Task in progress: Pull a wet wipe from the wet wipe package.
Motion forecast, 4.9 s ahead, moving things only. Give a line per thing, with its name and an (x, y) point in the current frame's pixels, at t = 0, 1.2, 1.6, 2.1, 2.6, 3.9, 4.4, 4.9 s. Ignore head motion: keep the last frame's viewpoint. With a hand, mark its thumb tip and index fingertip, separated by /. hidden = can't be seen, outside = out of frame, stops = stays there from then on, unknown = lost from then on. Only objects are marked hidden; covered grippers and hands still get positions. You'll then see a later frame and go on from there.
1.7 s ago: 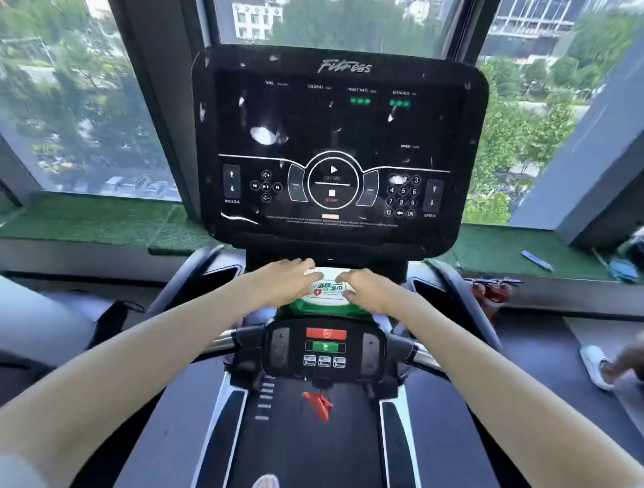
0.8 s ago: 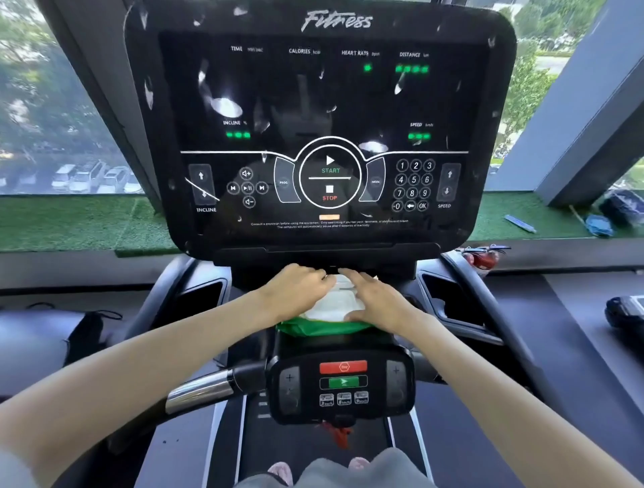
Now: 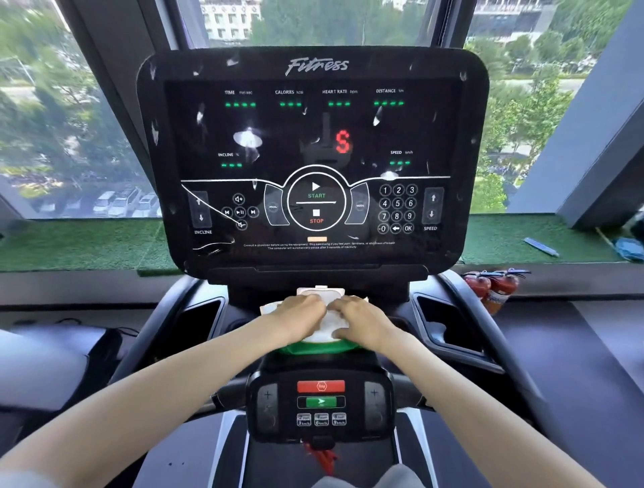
left hand: (304, 319)/(307, 322) (310, 324)/(320, 329) (315, 325)/(317, 328) (310, 324)/(313, 329) (314, 323)/(316, 319) (323, 318)/(328, 319) (322, 321)/(326, 325) (314, 316)/(319, 321)
right hand: (332, 331)/(327, 302) (337, 333)/(327, 318) (336, 333)/(329, 323) (341, 329)/(336, 318) (335, 332)/(332, 318) (338, 333)/(334, 327) stops

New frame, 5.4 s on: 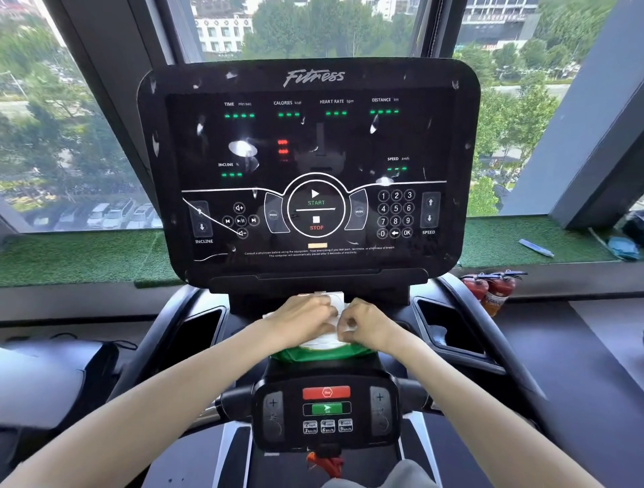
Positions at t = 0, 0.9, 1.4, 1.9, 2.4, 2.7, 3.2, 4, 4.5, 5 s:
white wet wipe: hidden (325, 308) (307, 306) (304, 288) (254, 340) (259, 352) (261, 361) (266, 360) (257, 359) (255, 358)
left hand: (336, 322)/(330, 315) (323, 298)/(321, 302) (295, 279)/(298, 284) (281, 244)/(288, 246) (310, 295)/(310, 301) (308, 318)/(322, 314) (315, 339)/(335, 321) (304, 331)/(329, 320) (289, 328)/(299, 330) (309, 319)/(294, 316)
right hand: (341, 338)/(339, 335) (326, 316)/(335, 315) (322, 320)/(338, 313) (324, 322)/(340, 310) (339, 320)/(342, 318) (347, 310)/(349, 301) (332, 294)/(340, 298) (332, 287)/(338, 289) (337, 297)/(334, 297) (337, 319)/(332, 316)

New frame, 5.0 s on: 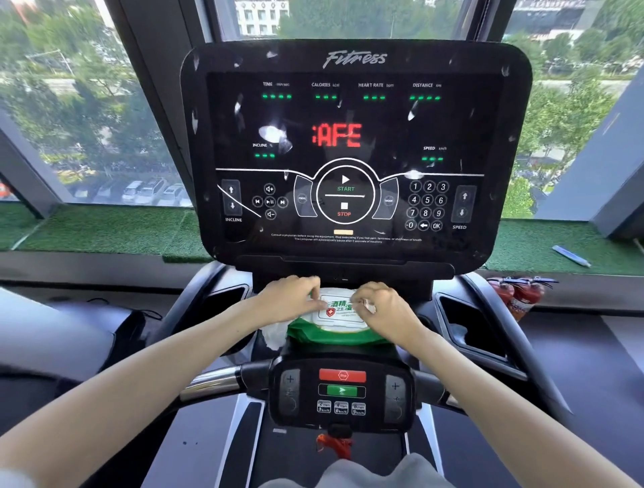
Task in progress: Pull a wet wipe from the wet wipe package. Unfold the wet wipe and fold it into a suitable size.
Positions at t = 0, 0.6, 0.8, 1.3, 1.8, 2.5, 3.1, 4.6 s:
white wet wipe: (275, 335) (286, 337) (296, 314) (359, 233) (365, 211) (361, 193) (360, 181) (371, 185)
left hand: (330, 304)/(315, 299) (332, 324)/(318, 312) (342, 286)/(338, 285) (351, 194)/(361, 179) (356, 165)/(350, 166) (350, 128)/(338, 163) (320, 108)/(317, 127) (347, 166)/(363, 155)
right hand: (357, 306)/(352, 303) (345, 325)/(349, 301) (333, 308)/(341, 301) (358, 211)/(361, 216) (396, 186)/(380, 196) (391, 155)/(371, 176) (414, 140)/(380, 149) (412, 172)/(419, 165)

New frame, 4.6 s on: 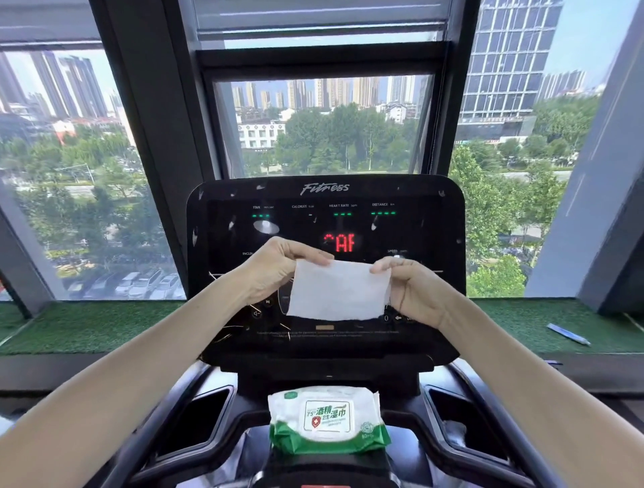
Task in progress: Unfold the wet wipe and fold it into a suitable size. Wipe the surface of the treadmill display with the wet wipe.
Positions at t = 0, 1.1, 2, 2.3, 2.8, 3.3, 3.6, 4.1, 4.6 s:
white wet wipe: (339, 290) (346, 288) (376, 300) (378, 309) (327, 293) (173, 237) (198, 202) (209, 229) (201, 212)
left hand: (319, 274)/(330, 265) (317, 224)/(339, 268) (341, 285)/(368, 285) (367, 300)/(373, 273) (346, 306)/(329, 249) (175, 234)/(167, 219) (183, 205)/(195, 204) (193, 232)/(204, 227) (188, 216)/(200, 211)
right hand: (374, 277)/(374, 274) (372, 268)/(365, 250) (408, 288)/(388, 287) (383, 298)/(388, 285) (335, 281)/(324, 277) (235, 250)/(229, 245) (259, 277)/(251, 243) (260, 283)/(254, 241) (263, 272)/(253, 238)

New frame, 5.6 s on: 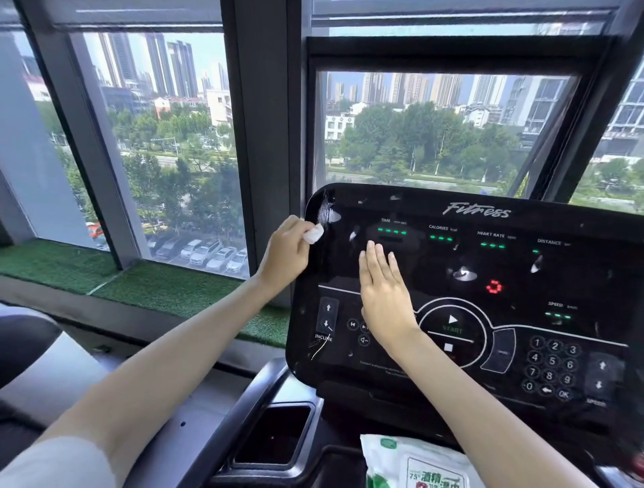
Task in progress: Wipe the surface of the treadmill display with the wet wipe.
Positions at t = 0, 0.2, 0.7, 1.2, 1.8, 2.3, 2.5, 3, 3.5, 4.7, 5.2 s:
white wet wipe: (313, 233) (316, 281) (315, 274) (310, 272) (304, 325) (312, 313) (310, 307) (308, 340) (303, 382) (311, 361) (306, 286)
left hand: (302, 241)/(314, 234) (303, 280)/(317, 278) (300, 272)/(315, 269) (296, 274)/(310, 269) (283, 325)/(303, 322) (293, 313)/(310, 309) (291, 308)/(309, 305) (291, 346)/(307, 337) (291, 383)/(303, 379) (296, 367)/(309, 357) (300, 294)/(305, 286)
right hand: (375, 311)/(372, 260) (384, 308)/(365, 256) (359, 318)/(343, 282) (349, 315)/(340, 277) (345, 314)/(339, 274) (353, 313)/(339, 277) (349, 312)/(337, 275) (354, 386)/(341, 348) (353, 386)/(342, 351) (353, 386)/(345, 350) (350, 336)/(343, 298)

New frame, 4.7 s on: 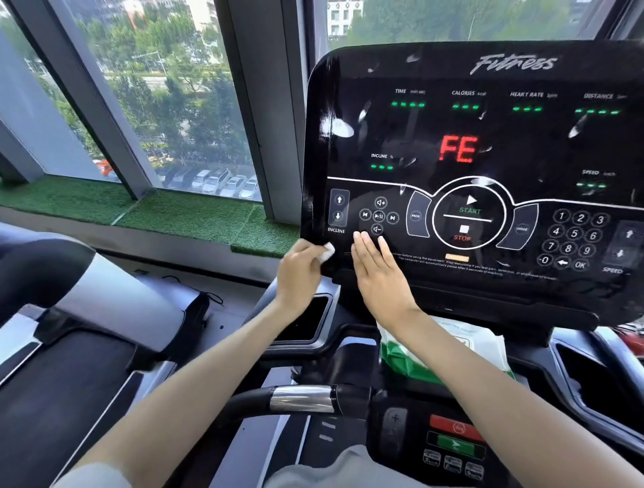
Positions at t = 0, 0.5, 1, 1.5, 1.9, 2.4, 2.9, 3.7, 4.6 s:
white wet wipe: (325, 253) (314, 178) (326, 49) (323, 38) (381, 45) (359, 31) (439, 34) (417, 24) (500, 27)
left hand: (311, 259)/(323, 250) (309, 187)/(313, 179) (339, 53)/(352, 46) (319, 48)/(335, 52) (371, 60)/(385, 48) (352, 37)/(361, 30) (428, 41)/(439, 30) (405, 42)/(418, 19) (494, 41)/(509, 39)
right hand: (367, 270)/(358, 239) (363, 223)/(354, 185) (423, 147)/(417, 88) (430, 159)/(420, 110) (430, 162)/(421, 109) (424, 176)/(419, 114) (482, 128)/(483, 57) (492, 136)/(481, 66) (538, 154)/(531, 91)

